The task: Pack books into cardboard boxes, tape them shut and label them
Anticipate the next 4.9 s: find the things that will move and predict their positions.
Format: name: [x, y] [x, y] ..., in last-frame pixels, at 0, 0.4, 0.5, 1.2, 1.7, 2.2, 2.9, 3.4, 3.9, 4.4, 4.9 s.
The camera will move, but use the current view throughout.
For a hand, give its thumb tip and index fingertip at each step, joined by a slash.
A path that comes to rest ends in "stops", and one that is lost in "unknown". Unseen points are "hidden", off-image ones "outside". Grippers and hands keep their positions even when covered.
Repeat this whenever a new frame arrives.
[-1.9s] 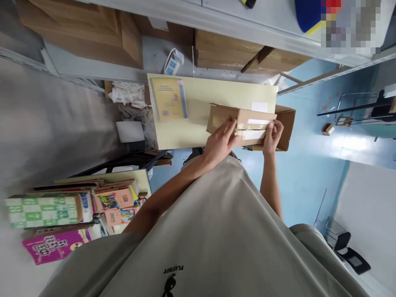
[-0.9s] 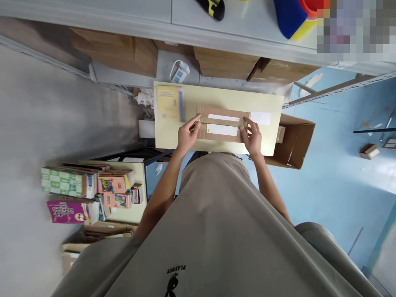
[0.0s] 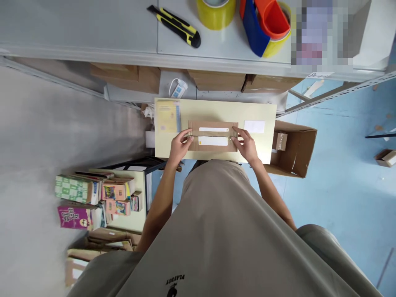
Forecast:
small cardboard box with white stickers: [213, 136] [206, 141] [206, 141] [206, 141] [206, 141] [206, 141] [206, 141] [206, 141] [206, 141] [202, 140] [199, 139]
blue and orange tape dispenser: [265, 26] [265, 26] [265, 26] [237, 72] [199, 128] [199, 145] [190, 154] [183, 138] [187, 136] [188, 140] [222, 138]
left hand: [194, 136]/[193, 130] [200, 108]/[202, 97] [207, 99]/[211, 87] [210, 119]/[213, 114] [195, 148]/[197, 147] [161, 143]/[174, 135] [175, 139]/[176, 144] [189, 132]/[189, 138] [196, 134]/[196, 136] unknown
right hand: [231, 137]/[231, 128] [244, 104]/[249, 84] [248, 87]/[253, 63] [231, 92]/[241, 89] [193, 142]/[206, 141] [192, 161]/[204, 152] [175, 159]/[201, 159] [166, 140]/[188, 141] [170, 137]/[190, 137] [169, 141]/[190, 140] [210, 141]/[225, 140]

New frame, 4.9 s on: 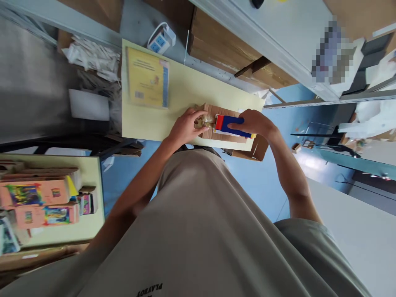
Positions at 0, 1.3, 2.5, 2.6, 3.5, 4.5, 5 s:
small cardboard box with white stickers: [223, 124] [219, 128] [272, 127] [272, 127] [233, 129] [211, 117] [226, 109]
blue and orange tape dispenser: [233, 125] hidden [284, 94] [306, 57] [304, 39] stops
left hand: [207, 129]/[206, 115] [200, 117]/[194, 116] [283, 95]/[284, 90] [308, 76]/[320, 66] [213, 125]/[204, 119] [182, 129]/[185, 126] [188, 95]/[194, 105]

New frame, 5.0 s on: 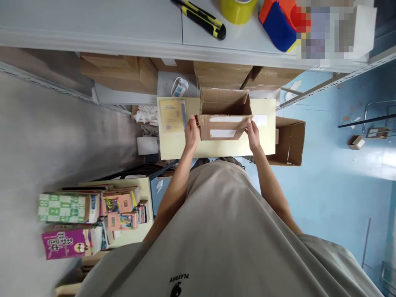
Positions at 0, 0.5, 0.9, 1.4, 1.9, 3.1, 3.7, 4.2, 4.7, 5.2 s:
small cardboard box with white stickers: [225, 116] [223, 120] [219, 125] [219, 125] [219, 125] [225, 129] [223, 128] [222, 122] [222, 127] [220, 126]
yellow book with blue stripe: [173, 116] [173, 116] [173, 116] [172, 115] [141, 116] [237, 117] [230, 120] [227, 127] [221, 121] [220, 120]
left hand: [192, 114]/[202, 121] [206, 128]/[202, 123] [175, 123]/[171, 124] [168, 125]/[167, 124] [151, 121]/[158, 127] [218, 123]/[221, 117] [218, 123]/[220, 118] [214, 130]/[220, 127] [208, 127]/[213, 122] [201, 135]/[205, 127]

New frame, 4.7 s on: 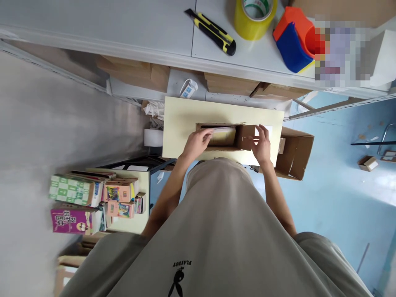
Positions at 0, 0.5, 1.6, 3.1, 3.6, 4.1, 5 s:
blue and orange tape dispenser: [298, 41] [298, 41] [298, 41] [298, 41] [292, 43] [229, 127] [210, 143]
left hand: [209, 136]/[215, 131] [202, 142]/[206, 134] [206, 142]/[198, 128] [221, 108]/[223, 105] [273, 94]/[272, 92] [227, 137]/[222, 137] [195, 142]/[196, 131]
right hand: [251, 137]/[252, 126] [240, 137]/[239, 135] [242, 131]/[247, 123] [269, 98]/[272, 83] [283, 60]/[284, 54] [229, 137]/[233, 136] [204, 155]/[212, 148]

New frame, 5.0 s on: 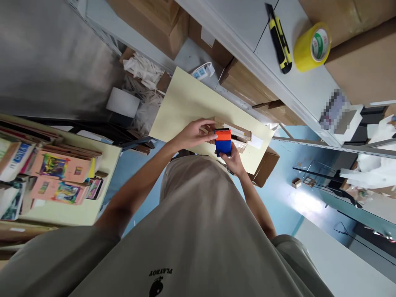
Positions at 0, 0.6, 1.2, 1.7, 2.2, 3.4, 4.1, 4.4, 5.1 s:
small cardboard box with white stickers: [234, 134] [234, 134] [234, 134] [234, 134] [234, 134] [229, 137] [227, 138] stops
blue and orange tape dispenser: [223, 142] [214, 146] [235, 150] [225, 134] [225, 135] [241, 144] [273, 154] [261, 150] [258, 149]
left hand: [218, 137]/[217, 125] [211, 134]/[207, 136] [203, 123]/[198, 128] [209, 126]/[207, 129] [210, 131]/[206, 122] [213, 130]/[211, 130] [210, 130]/[209, 131] stops
right hand: [216, 152]/[222, 147] [210, 154]/[220, 151] [227, 151]/[245, 160] [218, 135]/[236, 142] [221, 135]/[236, 143] [232, 144]/[242, 142] [266, 152]/[274, 158] [251, 150]/[257, 147] [251, 151]/[252, 151]

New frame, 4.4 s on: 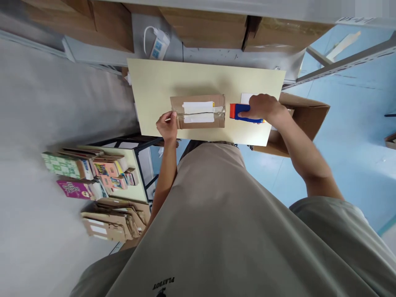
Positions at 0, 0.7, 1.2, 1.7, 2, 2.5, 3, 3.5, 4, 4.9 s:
small cardboard box with white stickers: [198, 111] [198, 111] [187, 112] [187, 112] [187, 112] [196, 112] [194, 112] [195, 101] stops
blue and orange tape dispenser: [246, 113] [243, 112] [262, 53] outside outside stops
left hand: [173, 111]/[175, 112] [172, 112]/[173, 112] [246, 80]/[263, 40] [245, 39]/outside [185, 99]/[175, 85] [186, 114]/[183, 115] [177, 112]/[179, 112] [179, 119]/[181, 114] [187, 102]/[188, 97] [241, 107]/[238, 105]
right hand: [233, 117]/[247, 110] [235, 118]/[241, 117] [256, 84]/[260, 72] outside [236, 33]/outside [214, 111]/[226, 103] unknown

